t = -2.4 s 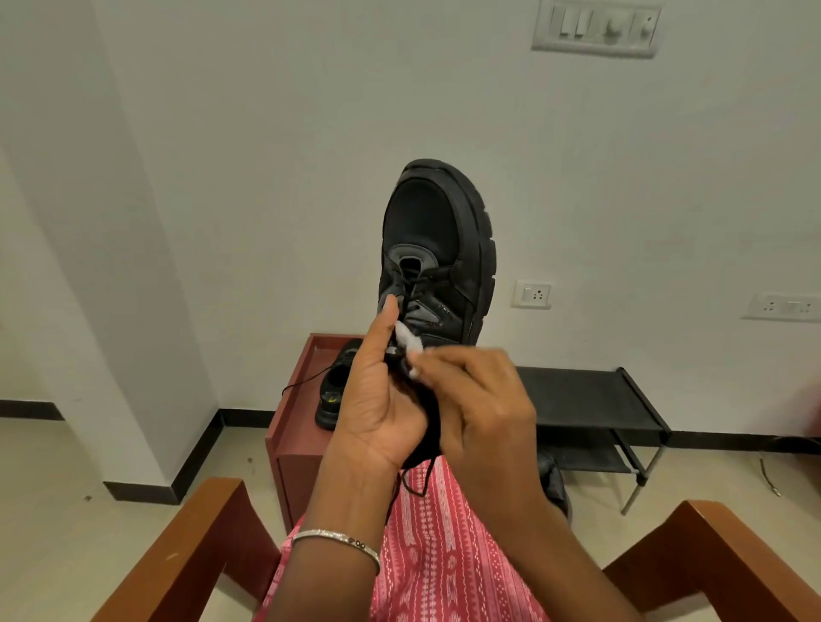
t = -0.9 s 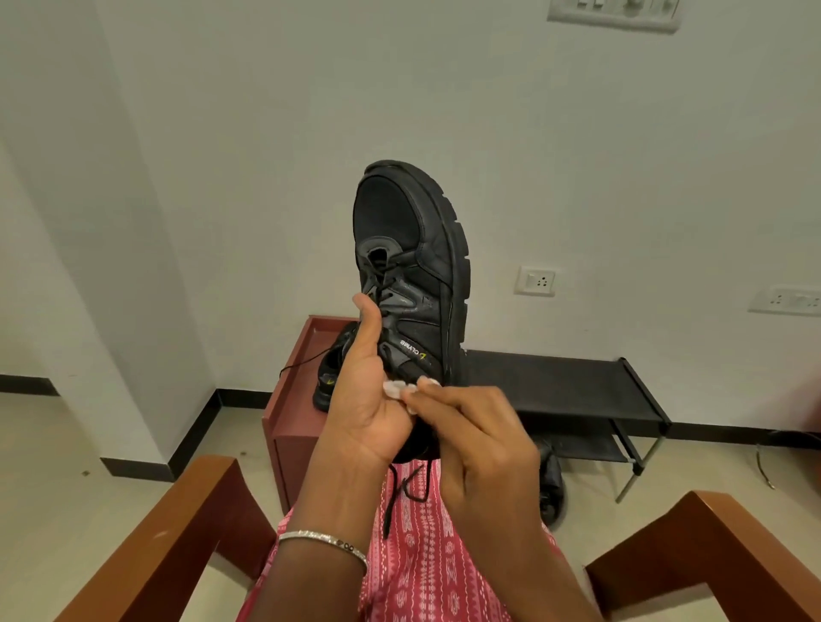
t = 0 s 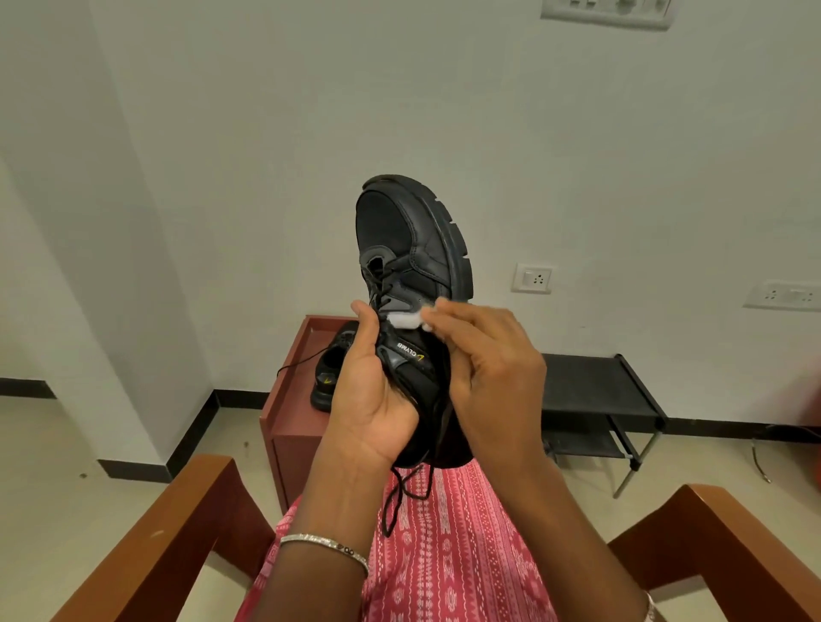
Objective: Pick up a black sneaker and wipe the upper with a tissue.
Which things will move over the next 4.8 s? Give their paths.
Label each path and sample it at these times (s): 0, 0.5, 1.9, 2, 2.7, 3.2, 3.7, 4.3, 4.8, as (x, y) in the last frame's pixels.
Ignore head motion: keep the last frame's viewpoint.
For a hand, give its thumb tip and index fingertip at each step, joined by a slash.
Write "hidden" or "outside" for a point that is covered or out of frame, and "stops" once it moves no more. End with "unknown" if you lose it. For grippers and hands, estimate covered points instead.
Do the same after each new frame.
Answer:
black sneaker: (416, 323) (420, 328) (403, 337) (403, 339) (423, 348) (427, 338) (436, 336) (436, 347) (424, 340)
white tissue: (409, 319) (431, 281) (426, 371) (432, 403) (443, 385) (409, 362) (417, 348) (430, 305) (392, 382)
left hand: (367, 300)/(440, 302) (374, 301)/(441, 301) (353, 311)/(421, 307) (353, 313)/(418, 307) (373, 314)/(438, 314) (370, 306)/(447, 323) (412, 323)/(453, 336) (417, 326)/(448, 327) (390, 318)/(437, 324)
right hand: (452, 333)/(437, 308) (454, 300)/(451, 279) (454, 379)/(440, 363) (452, 408)/(436, 393) (453, 388)/(443, 375) (443, 391)/(427, 373) (440, 371)/(434, 355) (474, 324)/(465, 305) (413, 415)/(393, 396)

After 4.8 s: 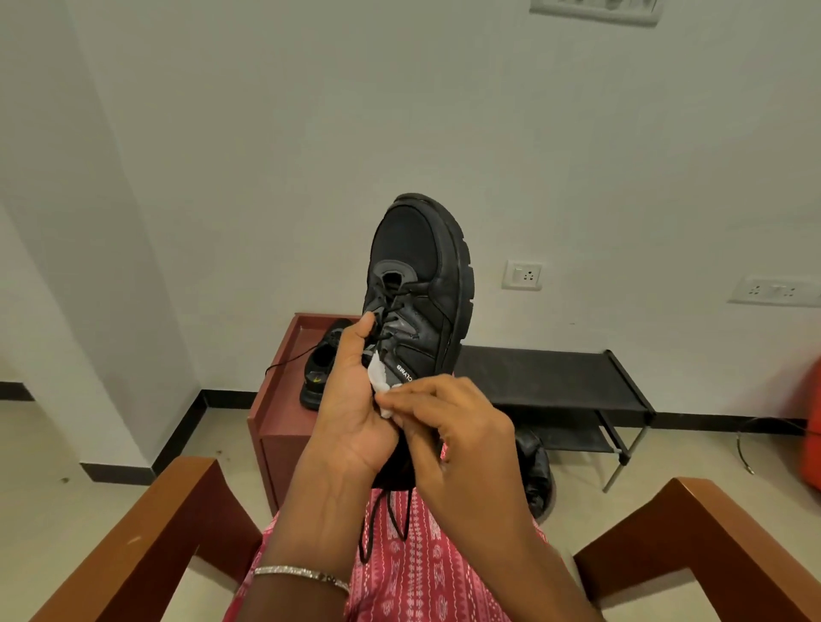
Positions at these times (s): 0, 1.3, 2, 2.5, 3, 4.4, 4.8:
black sneaker: (413, 336) (376, 334) (357, 329) (365, 330) (359, 338) (386, 334) (408, 338)
white tissue: (380, 380) (391, 360) (387, 329) (399, 332) (414, 399) (391, 363) (408, 310)
left hand: (378, 314)/(426, 320) (335, 307)/(392, 304) (309, 311)/(376, 300) (320, 312)/(389, 302) (310, 316)/(370, 301) (339, 315)/(401, 305) (384, 321)/(434, 318)
right hand: (402, 412)/(381, 393) (431, 382)/(408, 355) (411, 349)/(394, 320) (415, 348)/(401, 327) (420, 415)/(405, 403) (412, 384)/(391, 366) (431, 324)/(423, 303)

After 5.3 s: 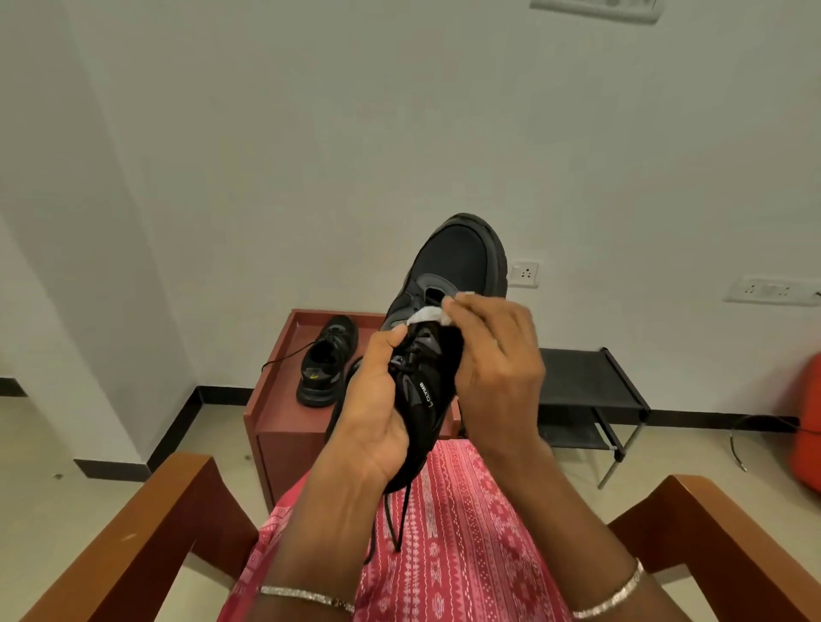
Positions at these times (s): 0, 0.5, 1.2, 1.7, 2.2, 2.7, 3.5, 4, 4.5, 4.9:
black sneaker: (423, 346) (422, 356) (428, 364) (417, 356) (425, 365) (419, 367) (415, 361) (405, 361) (422, 369) (426, 375)
white tissue: (431, 314) (435, 312) (454, 297) (441, 286) (463, 269) (450, 319) (458, 277) (441, 306) (435, 317) (422, 356)
left hand: (409, 328)/(449, 330) (408, 332)/(439, 336) (408, 333)/(443, 339) (389, 326)/(427, 328) (400, 333)/(433, 336) (394, 333)/(431, 338) (388, 331)/(428, 330) (381, 326)/(422, 326) (409, 330)/(442, 341) (416, 335)/(446, 348)
right hand: (464, 317)/(462, 302) (473, 314)/(465, 302) (485, 318)/(476, 297) (482, 305)/(466, 283) (491, 296)/(482, 276) (475, 343)/(468, 321) (479, 308)/(471, 285) (463, 332)/(457, 312) (465, 337)/(457, 321) (456, 367)/(447, 350)

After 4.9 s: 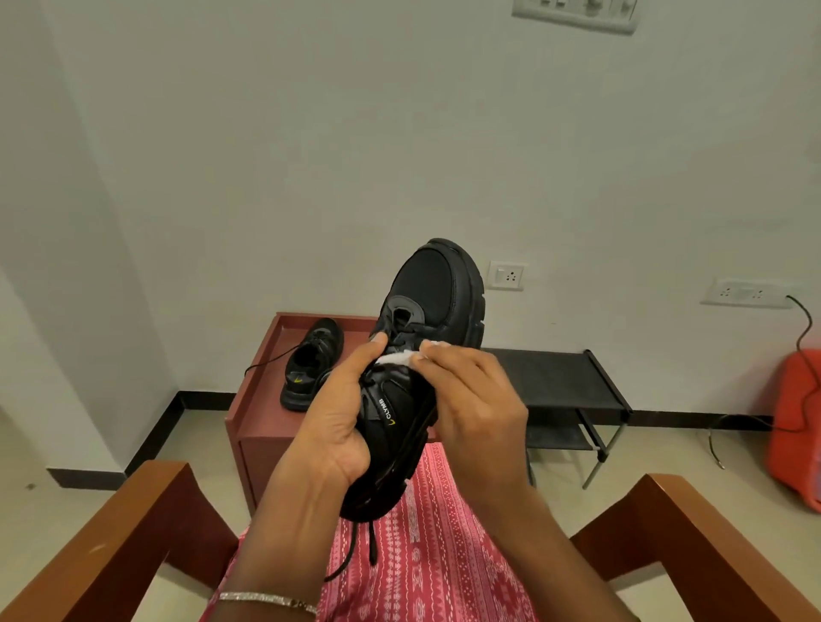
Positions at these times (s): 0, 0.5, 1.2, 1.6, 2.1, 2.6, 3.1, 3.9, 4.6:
black sneaker: (405, 377) (405, 374) (403, 377) (402, 374) (407, 373) (403, 377) (398, 374) (386, 360) (367, 358)
white tissue: (402, 358) (425, 356) (448, 358) (471, 279) (467, 257) (463, 295) (447, 340) (466, 297) (438, 303)
left hand: (396, 337)/(426, 350) (391, 335)/(420, 349) (389, 340)/(416, 350) (393, 343)/(413, 350) (405, 347)/(422, 355) (402, 347)/(418, 354) (396, 343)/(415, 354) (413, 345)/(412, 339) (413, 345)/(415, 339)
right hand: (434, 369)/(426, 352) (452, 375)/(443, 354) (467, 381)/(461, 350) (488, 307)/(481, 277) (501, 279)/(487, 255) (494, 315)/(483, 291) (470, 367)/(464, 338) (494, 319)/(485, 299) (466, 335)/(454, 312)

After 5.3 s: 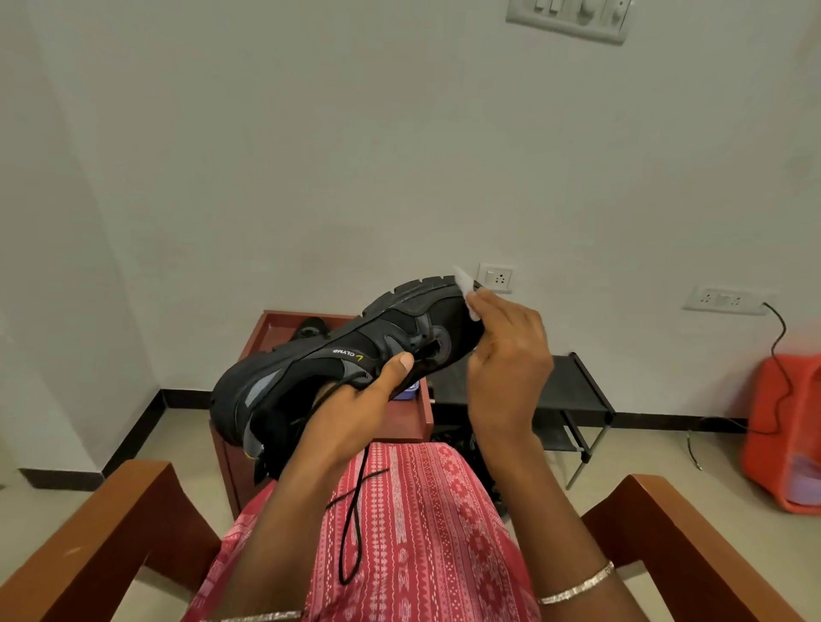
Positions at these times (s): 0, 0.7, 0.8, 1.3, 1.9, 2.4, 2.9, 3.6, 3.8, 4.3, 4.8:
black sneaker: (353, 359) (350, 365) (354, 368) (350, 365) (356, 368) (349, 366) (355, 368) (361, 372) (373, 372) (384, 374) (388, 379)
white tissue: (467, 287) (414, 306) (382, 323) (473, 310) (476, 315) (503, 337) (463, 313) (502, 329) (514, 322) (496, 293) (496, 303)
left hand: (407, 349)/(404, 336) (413, 376)/(408, 388) (405, 394)/(406, 402) (424, 370)/(410, 389) (425, 374)/(416, 367) (415, 371)/(406, 368) (417, 372)/(408, 368) (420, 374)/(415, 362) (414, 372)/(412, 357) (394, 366)/(403, 360) (407, 371)/(416, 365)
right hand: (489, 319)/(478, 293) (438, 338)/(424, 310) (415, 352)/(397, 320) (489, 350)/(475, 314) (494, 349)/(476, 313) (521, 358)/(508, 326) (499, 355)/(475, 320) (527, 358)/(508, 326) (530, 359)/(518, 324) (512, 324)/(505, 282) (518, 332)/(507, 293)

